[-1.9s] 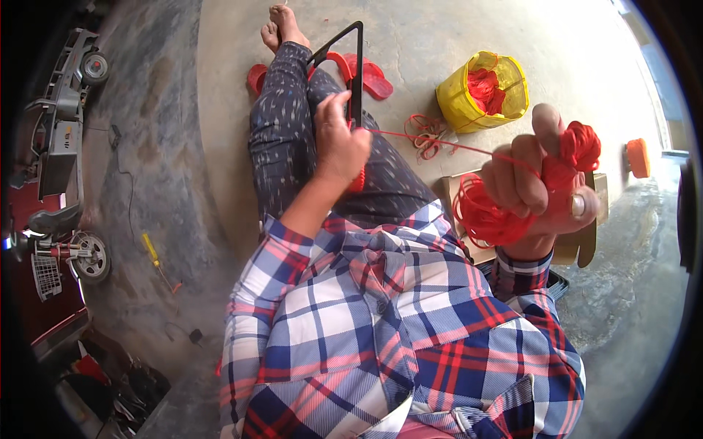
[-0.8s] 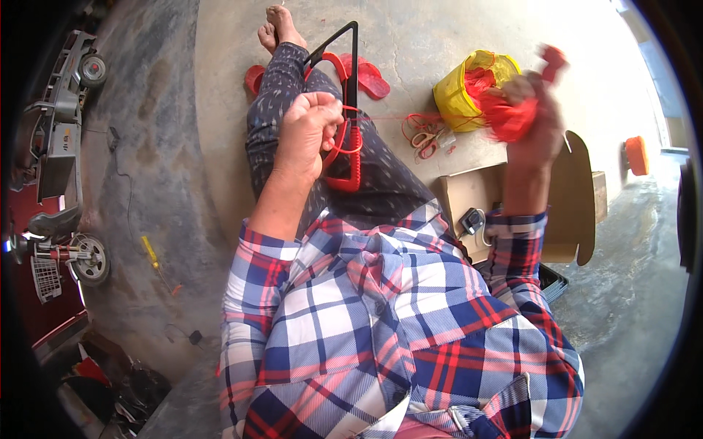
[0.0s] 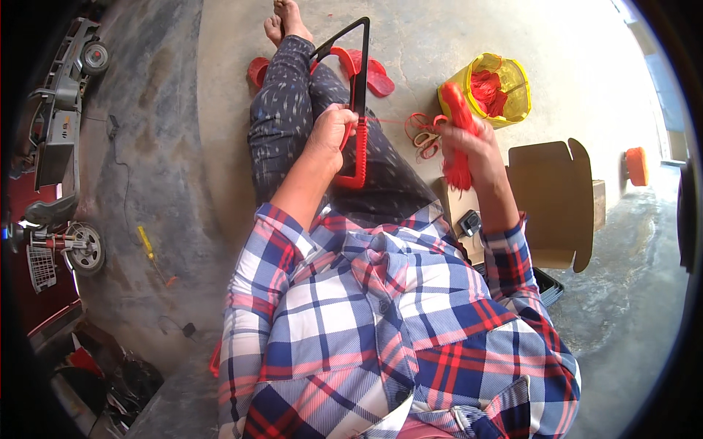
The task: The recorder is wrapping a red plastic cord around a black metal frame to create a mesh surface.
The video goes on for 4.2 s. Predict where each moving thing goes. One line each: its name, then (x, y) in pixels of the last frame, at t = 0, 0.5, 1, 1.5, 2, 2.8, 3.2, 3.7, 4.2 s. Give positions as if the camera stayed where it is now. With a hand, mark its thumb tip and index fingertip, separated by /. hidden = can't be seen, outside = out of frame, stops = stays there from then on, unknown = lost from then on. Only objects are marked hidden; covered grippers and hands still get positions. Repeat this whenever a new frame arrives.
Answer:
bundle of red plastic cord: (459, 134) (420, 158) (327, 108) (337, 151) (530, 132) (429, 149) (400, 140) (330, 127) (538, 111)
left hand: (354, 116)/(356, 109) (407, 165)/(396, 141) (309, 84)/(322, 64) (342, 144)/(335, 131) (352, 123)/(361, 111) (355, 123)/(361, 109) (322, 97)/(319, 100) (312, 104)/(301, 106) (347, 124)/(344, 107)
right hand: (449, 127)/(447, 129) (426, 128)/(400, 148) (406, 125)/(376, 145) (363, 156)/(361, 136) (552, 119)/(544, 103) (416, 150)/(413, 133) (412, 148)/(398, 137) (367, 132)/(367, 108) (557, 94)/(547, 88)

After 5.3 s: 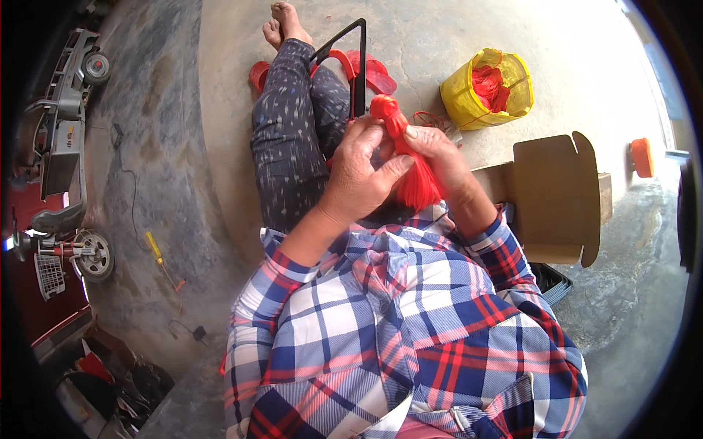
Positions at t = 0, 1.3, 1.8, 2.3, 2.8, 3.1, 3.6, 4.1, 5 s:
bundle of red plastic cord: (405, 151) (359, 138) (456, 107) (395, 139) (467, 149) (392, 142) (367, 146) (362, 118) (417, 129)
left hand: (408, 157)/(399, 127) (345, 139)/(338, 131) (355, 127)/(365, 116) (354, 125)/(364, 111) (364, 111)/(362, 86) (337, 126)/(333, 123) (345, 137)/(341, 139) (346, 96)/(340, 92) (351, 118)/(355, 109)
right hand: (412, 125)/(385, 136) (368, 161)/(363, 138) (503, 97)/(476, 80) (388, 123)/(387, 119) (500, 150)/(455, 117) (398, 147)/(389, 141) (365, 159)/(362, 145) (346, 132)/(342, 103) (401, 117)/(404, 122)

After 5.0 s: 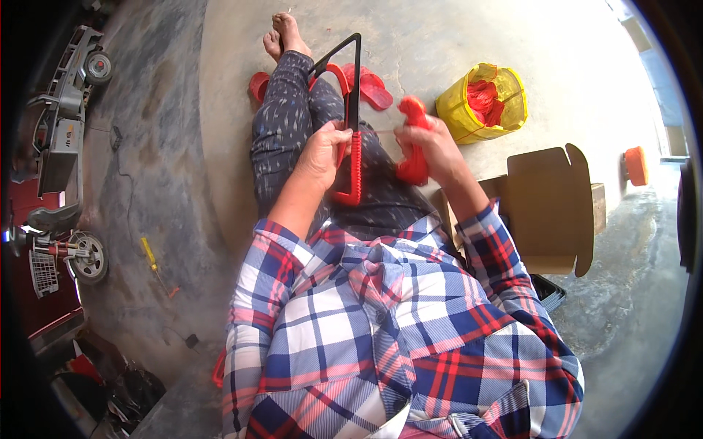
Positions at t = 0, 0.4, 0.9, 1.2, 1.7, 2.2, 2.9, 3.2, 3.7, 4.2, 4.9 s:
black metal frame with ring, partly wrapped in red cord: (336, 116) (342, 118) (303, 74) (273, 169) (277, 184) (267, 182) (256, 184) (262, 189) (269, 193) (273, 187) (275, 187)
bundle of red plastic cord: (415, 143) (424, 167) (439, 145) (390, 164) (366, 182) (368, 192) (367, 198) (384, 173) (491, 136) (419, 124) (307, 196)
left hand: (350, 131)/(355, 122) (364, 154)/(359, 133) (402, 148)/(377, 100) (351, 178)/(332, 160) (327, 172)/(328, 178) (309, 157)/(313, 163) (293, 150)/(297, 153) (305, 181)/(308, 185) (310, 180)/(323, 188) (294, 171)/(308, 177) (318, 208)/(307, 178)
right hand: (399, 131)/(402, 135) (413, 159)/(414, 160) (445, 120)/(422, 118) (378, 139)/(360, 148) (336, 174)/(330, 176) (345, 189)/(336, 189) (347, 199)/(345, 200) (364, 157)/(359, 163) (510, 112)/(494, 109) (415, 116)/(411, 100) (351, 203)/(347, 205)

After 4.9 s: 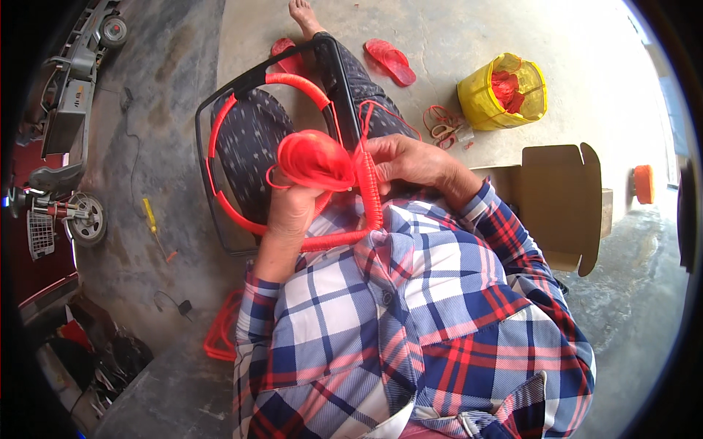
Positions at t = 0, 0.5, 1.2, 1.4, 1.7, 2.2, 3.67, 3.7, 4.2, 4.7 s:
bundle of red plastic cord: (316, 161) (406, 112) (587, 120) (436, 150) (447, 147) (522, 127) (382, 124) (394, 109) (551, 144) (426, 163)
left hand: (326, 175)/(318, 143) (312, 161)/(316, 124) (344, 158)/(337, 143) (355, 164)/(349, 147) (342, 153)/(344, 156) (338, 158)/(343, 160) (320, 171)/(311, 139) (315, 169)/(309, 137) (322, 164)/(317, 137) (346, 153)/(346, 157)
right hand: (363, 173)/(358, 176) (430, 118)/(436, 101) (617, 128)/(614, 119) (433, 126)/(423, 113) (433, 134)/(428, 122) (535, 103)/(525, 86) (379, 126)/(383, 104) (398, 98)/(402, 80) (569, 131)/(564, 111) (395, 163)/(401, 164)

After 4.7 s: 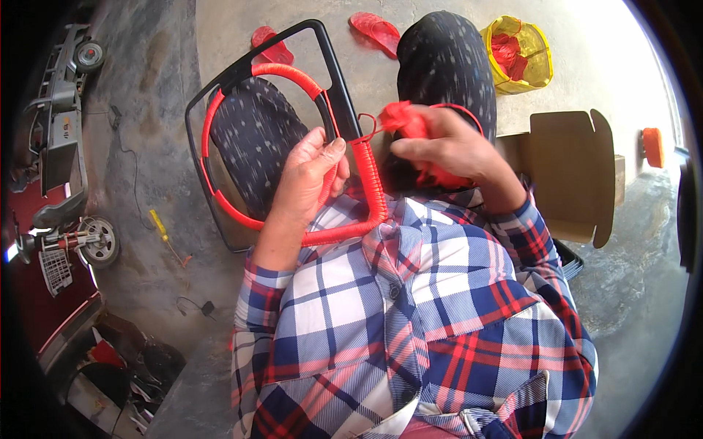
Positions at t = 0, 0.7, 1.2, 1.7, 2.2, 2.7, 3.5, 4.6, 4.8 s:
bundle of red plastic cord: (426, 143) (454, 118) (333, 101) (308, 97) (326, 108) (358, 124) (447, 28) (488, 96) (436, 140)
left hand: (341, 141)/(343, 144) (326, 126)/(337, 135) (310, 134)/(308, 119) (279, 137)/(280, 123) (322, 149)/(318, 127) (340, 166)/(334, 147) (340, 149)/(328, 123) (356, 146)/(347, 140) (311, 128)/(325, 121)
right hand: (394, 146)/(401, 146) (444, 99)/(443, 80) (340, 101)/(326, 59) (391, 89)/(383, 93) (365, 112)/(361, 120) (357, 163)/(349, 161) (500, 44)/(475, 28) (484, 70)/(480, 68) (453, 152)/(431, 138)

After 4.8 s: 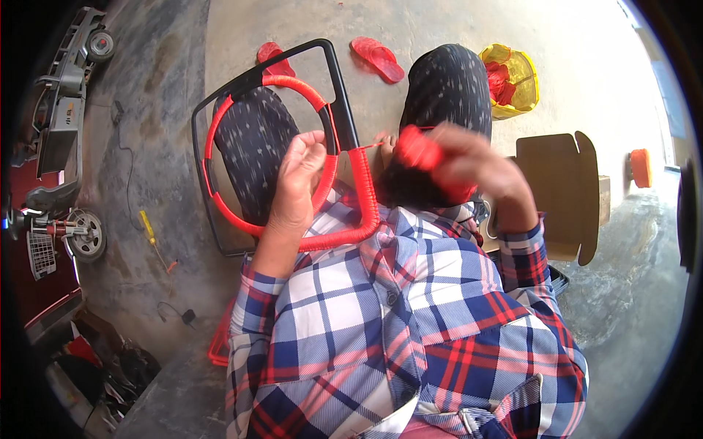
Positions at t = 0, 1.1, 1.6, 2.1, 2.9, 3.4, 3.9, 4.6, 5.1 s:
bundle of red plastic cord: (432, 159) (419, 171) (506, 125) (419, 163) (413, 176) (382, 158) (553, 149) (348, 118) (345, 126)
left hand: (317, 140)/(329, 136) (296, 143)/(304, 132) (321, 145)/(338, 131) (324, 155)/(330, 154) (334, 158)/(341, 154) (331, 153)/(335, 148) (322, 146)/(332, 141) (322, 149)/(321, 129) (339, 160)/(348, 142)
right hand: (448, 170)/(428, 157) (426, 163)/(430, 150) (509, 98)/(498, 92) (393, 156)/(402, 165) (399, 192)/(399, 186) (356, 146)/(355, 155) (568, 121)/(557, 119) (357, 115)/(353, 82) (384, 147)/(384, 128)

